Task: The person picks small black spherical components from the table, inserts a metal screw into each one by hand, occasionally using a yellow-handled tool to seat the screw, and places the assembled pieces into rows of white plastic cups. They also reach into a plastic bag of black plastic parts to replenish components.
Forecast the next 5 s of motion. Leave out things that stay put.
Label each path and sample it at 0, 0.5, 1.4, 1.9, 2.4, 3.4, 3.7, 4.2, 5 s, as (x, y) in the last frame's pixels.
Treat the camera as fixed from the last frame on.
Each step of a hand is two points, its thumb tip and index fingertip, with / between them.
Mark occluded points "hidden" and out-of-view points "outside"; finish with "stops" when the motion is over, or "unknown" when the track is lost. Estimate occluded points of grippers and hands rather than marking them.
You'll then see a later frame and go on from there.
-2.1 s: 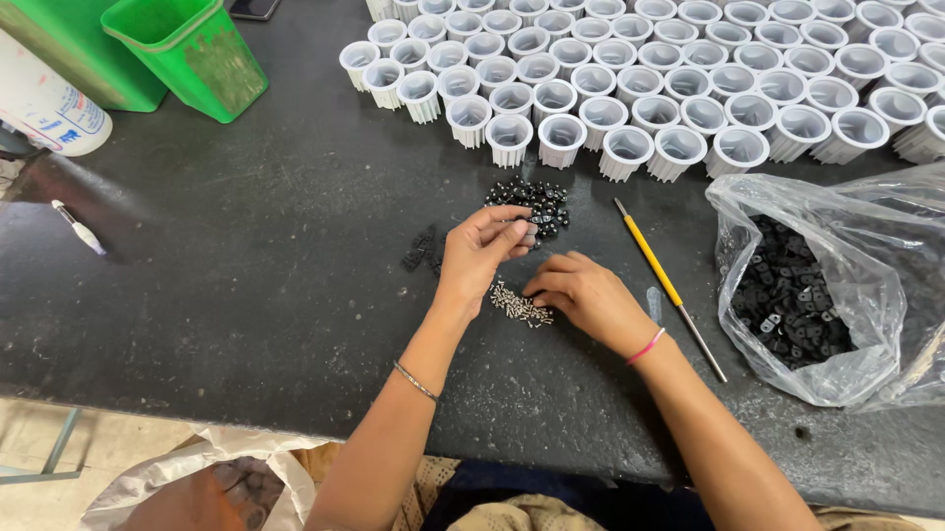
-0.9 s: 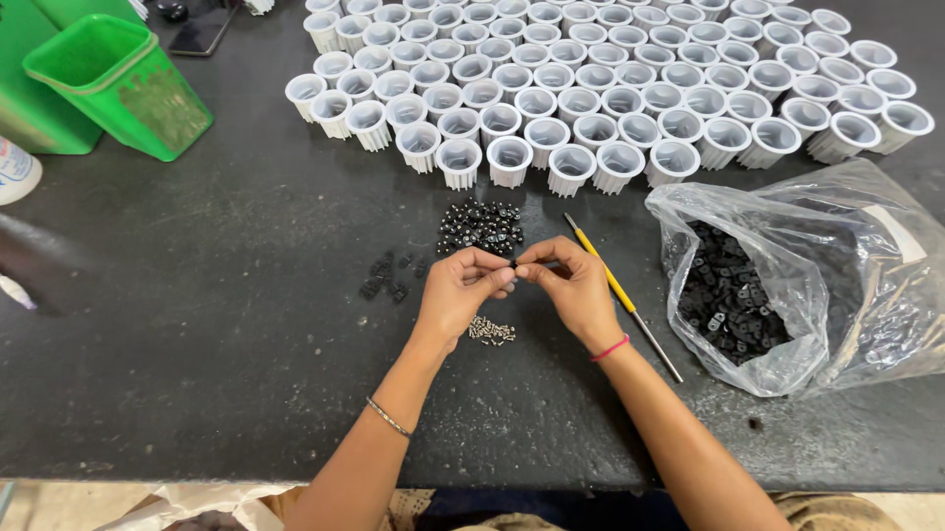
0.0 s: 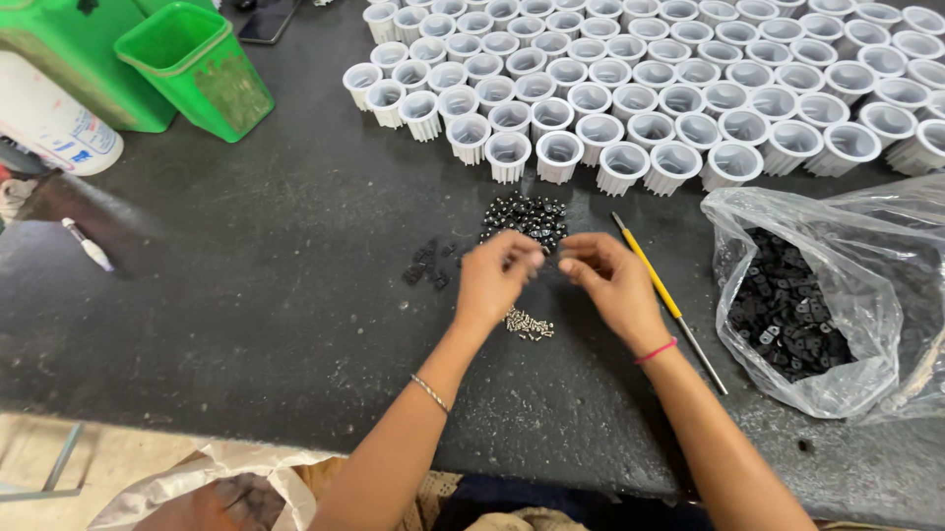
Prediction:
small black plastic component: hidden (441, 235) (482, 245) (512, 249) (528, 252) (556, 260) (558, 261) (562, 266) (531, 233)
small metal screw: hidden hidden hidden (527, 292) (554, 258) (561, 263) (562, 263) (565, 266) hidden
left hand: (535, 257)/(533, 250) (442, 234)/(437, 228) (483, 245)/(472, 245) (503, 255)/(506, 244) (520, 259)/(524, 246) (549, 264)/(549, 252) (553, 266)/(550, 255) (558, 272)/(556, 263) (524, 238)/(526, 229)
right hand: (569, 266)/(566, 250) (577, 261)/(574, 252) (524, 319)/(515, 308) (531, 298)/(534, 290) (564, 263)/(560, 254) (567, 267)/(572, 260) (569, 268)/(573, 262) (573, 265)/(571, 260) (561, 330)/(555, 319)

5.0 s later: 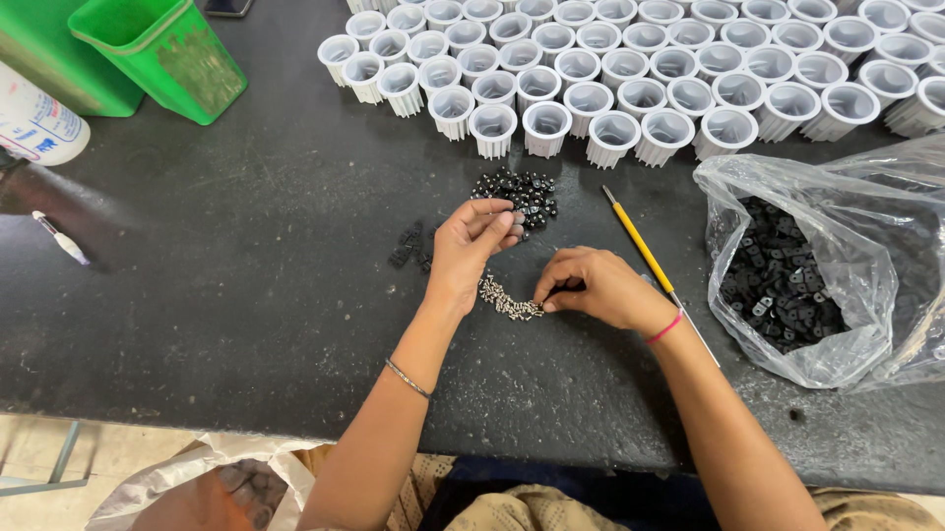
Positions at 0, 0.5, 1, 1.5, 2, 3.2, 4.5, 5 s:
small black plastic component: (514, 211) (533, 226) (540, 234) (544, 238) (554, 248) (535, 244) hidden hidden
small metal screw: (540, 305) (561, 237) (549, 232) (549, 238) (555, 248) hidden hidden hidden
left hand: (506, 216)/(509, 207) (525, 234)/(530, 217) (534, 241)/(532, 234) (542, 247)/(538, 239) (549, 256)/(546, 250) (429, 237)/(421, 229) (447, 246)/(453, 230) (457, 236)/(462, 228)
right hand: (547, 311)/(541, 300) (568, 244)/(571, 231) (558, 237)/(556, 231) (556, 241)/(557, 234) (564, 247)/(558, 242) (547, 253)/(542, 244) (485, 295)/(482, 288) (503, 241)/(504, 235)

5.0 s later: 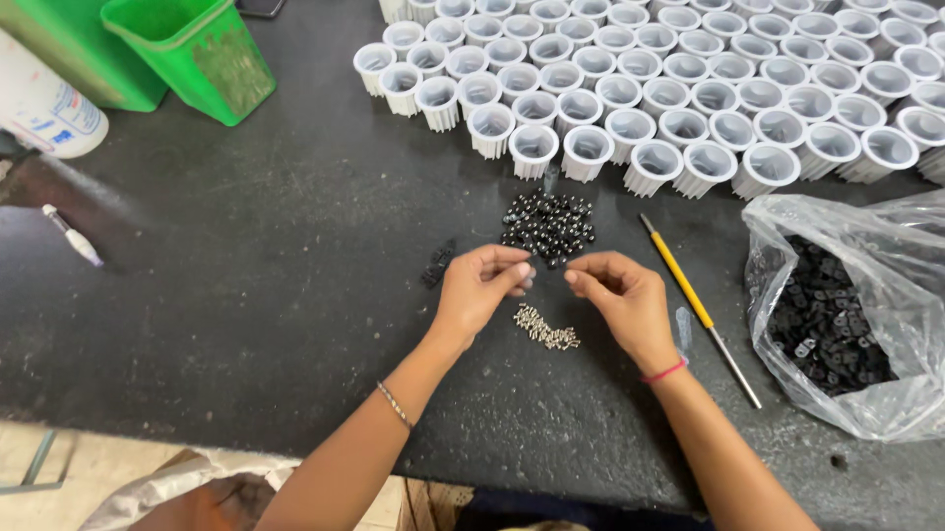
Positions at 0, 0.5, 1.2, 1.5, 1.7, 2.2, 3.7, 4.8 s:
small black plastic component: (530, 261) (560, 275) (563, 281) (562, 281) (539, 258) (501, 238) (404, 214) (523, 263)
left hand: (523, 267)/(527, 258) (553, 281)/(553, 275) (558, 289)/(558, 280) (556, 290)/(557, 279) (533, 265)/(532, 253) (492, 243)/(490, 239) (399, 225)/(404, 214) (516, 268)/(516, 257)
right hand: (573, 276)/(572, 269) (579, 282)/(582, 275) (575, 285)/(572, 276) (571, 282)/(569, 274) (561, 281)/(556, 267) (523, 314)/(519, 299) (501, 288)/(494, 276) (539, 286)/(544, 275)

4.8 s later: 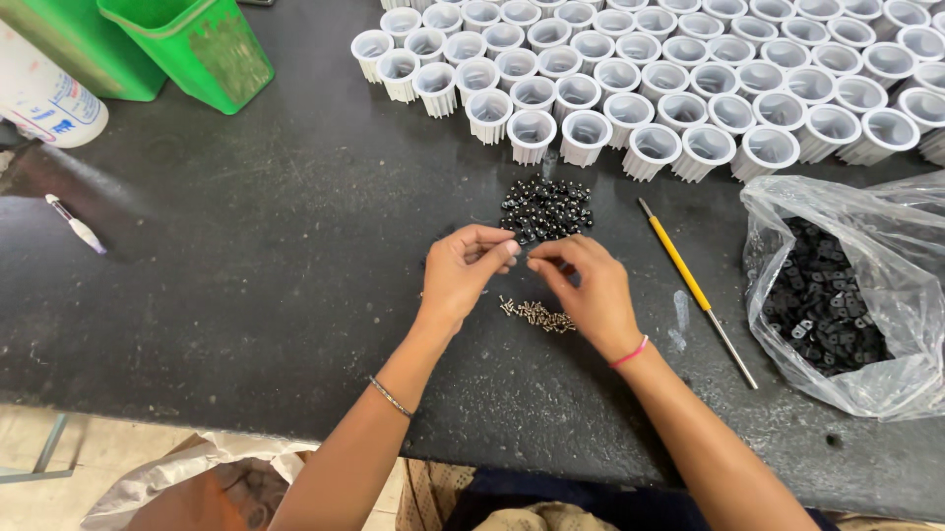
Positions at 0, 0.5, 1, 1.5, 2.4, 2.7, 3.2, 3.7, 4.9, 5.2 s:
yellow-handled screwdriver: (697, 292) (697, 292) (697, 292) (697, 292) (647, 257) (619, 277) (606, 278) stops
small black plastic component: (518, 242) (532, 252) (542, 262) (543, 262) (488, 225) (506, 224) (509, 235) stops
left hand: (511, 247)/(512, 237) (525, 261)/(527, 253) (535, 270)/(534, 263) (539, 269)/(537, 264) (486, 234)/(486, 211) (499, 233)/(502, 213) (505, 239)/(510, 226) (504, 241)/(509, 229) (507, 253)/(509, 236) (511, 253)/(512, 236)
right hand: (533, 264)/(539, 253) (543, 258)/(550, 249) (552, 262)/(551, 253) (553, 261)/(551, 253) (636, 236)/(640, 226) (591, 256)/(599, 242) (568, 264)/(576, 253) (569, 265)/(577, 254) (567, 275)/(574, 260) (584, 266)/(580, 257)

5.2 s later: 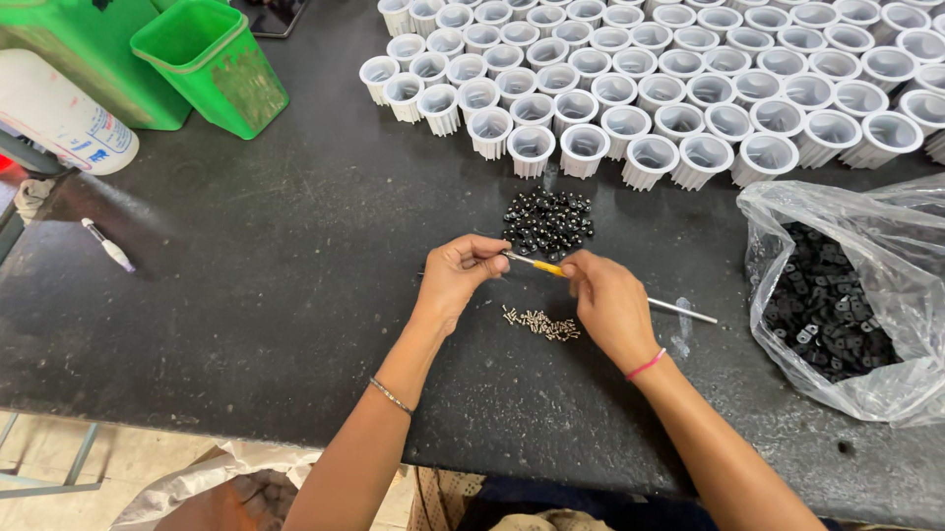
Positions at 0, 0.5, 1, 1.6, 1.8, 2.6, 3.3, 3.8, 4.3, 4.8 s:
yellow-handled screwdriver: (605, 286) (607, 286) (605, 285) (602, 282) (604, 283) (607, 286) (646, 269) (674, 275) (675, 281) (682, 282)
small black plastic component: (503, 252) (505, 253) (504, 250) (503, 249) (505, 250) (509, 251) (537, 251) (514, 202) hidden hidden
left hand: (505, 262)/(506, 246) (507, 263)/(509, 247) (506, 261)/(507, 245) (504, 258)/(505, 243) (507, 261)/(508, 245) (513, 261)/(514, 244) (533, 256)/(535, 239) (514, 207)/(514, 184) (448, 260)/(444, 255) (458, 250)/(445, 247)
right hand: (573, 273)/(569, 264) (574, 272)/(572, 267) (574, 269)/(571, 264) (560, 279)/(572, 262) (572, 273)/(572, 265) (566, 284)/(584, 264) (655, 262)/(661, 255) (690, 267)/(698, 252) (661, 272)/(670, 255) (532, 319)/(533, 310)

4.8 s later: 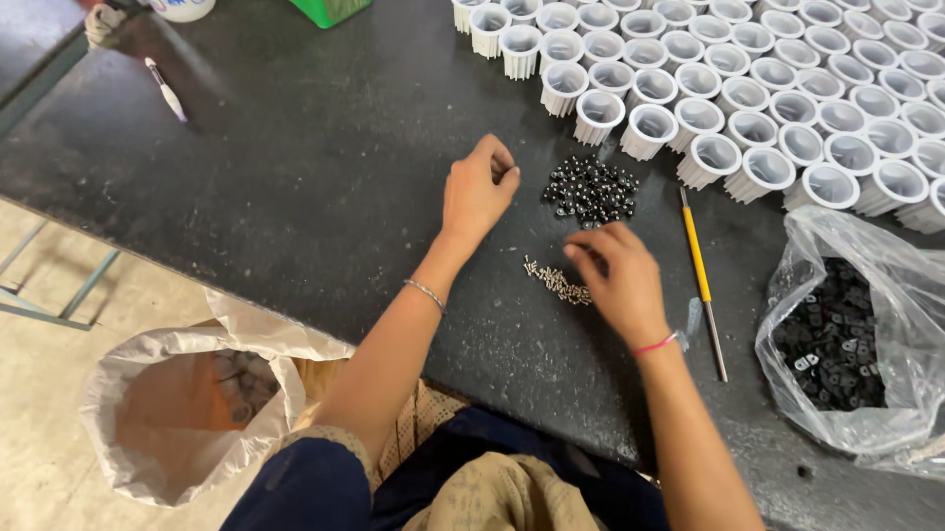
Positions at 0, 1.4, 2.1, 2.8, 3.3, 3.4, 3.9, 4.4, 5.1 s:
small black plastic component: (512, 170) hidden hidden (595, 184) (606, 194) (608, 195) (604, 200) (609, 210) (575, 161)
small metal screw: hidden hidden hidden (625, 182) (609, 199) (610, 200) (607, 204) (612, 210) hidden
left hand: (515, 172)/(504, 166) (667, 476)/(761, 501) (820, 521)/outside (582, 188)/(590, 179) (600, 197)/(598, 192) (602, 198)/(600, 193) (599, 204)/(600, 197) (602, 208)/(603, 201) (570, 168)/(569, 159)
right hand: (570, 250)/(573, 242) (563, 234)/(571, 228) (601, 242)/(611, 237) (632, 192)/(635, 179) (616, 207)/(620, 199) (616, 205)/(621, 200) (613, 207)/(618, 204) (617, 216)/(616, 206) (564, 219)/(571, 206)

